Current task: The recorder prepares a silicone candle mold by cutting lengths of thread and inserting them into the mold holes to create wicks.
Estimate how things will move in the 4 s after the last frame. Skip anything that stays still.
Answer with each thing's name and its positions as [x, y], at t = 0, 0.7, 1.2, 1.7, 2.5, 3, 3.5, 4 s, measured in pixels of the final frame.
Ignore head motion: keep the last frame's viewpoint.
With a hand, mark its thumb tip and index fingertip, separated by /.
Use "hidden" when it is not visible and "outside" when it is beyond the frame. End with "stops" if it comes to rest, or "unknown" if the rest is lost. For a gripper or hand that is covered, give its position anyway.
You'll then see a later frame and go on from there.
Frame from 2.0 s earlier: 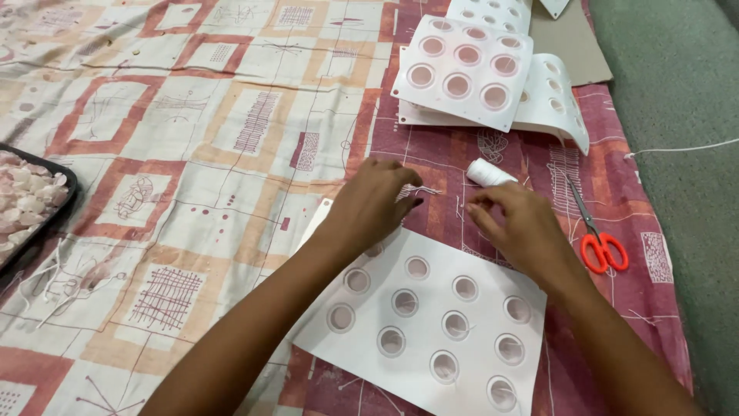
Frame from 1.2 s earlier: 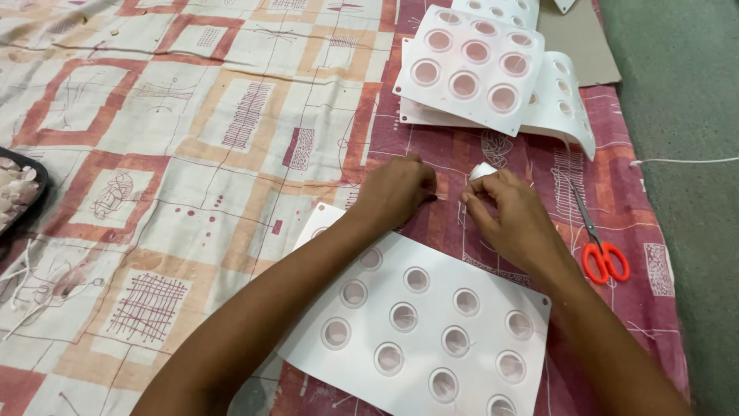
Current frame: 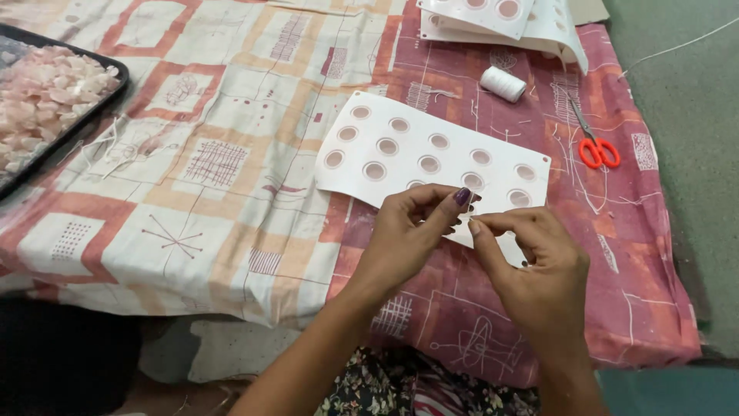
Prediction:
long metal needle: [473, 216] [470, 203] [468, 194] [464, 129] [431, 135] [429, 138] stops
short white thread piece: [478, 196] [451, 221] [460, 179] [457, 118] [417, 110] stops
left hand: [461, 199]/[470, 202] [433, 230]/[446, 221] [444, 187]/[460, 183] [446, 121]/[453, 122] [407, 115]/[417, 114] [402, 113]/[412, 109] stops
right hand: [476, 228]/[480, 214] [503, 253]/[477, 235] [480, 210]/[485, 195] [460, 146]/[461, 137] [433, 156]/[433, 153] [431, 157]/[433, 158] stops

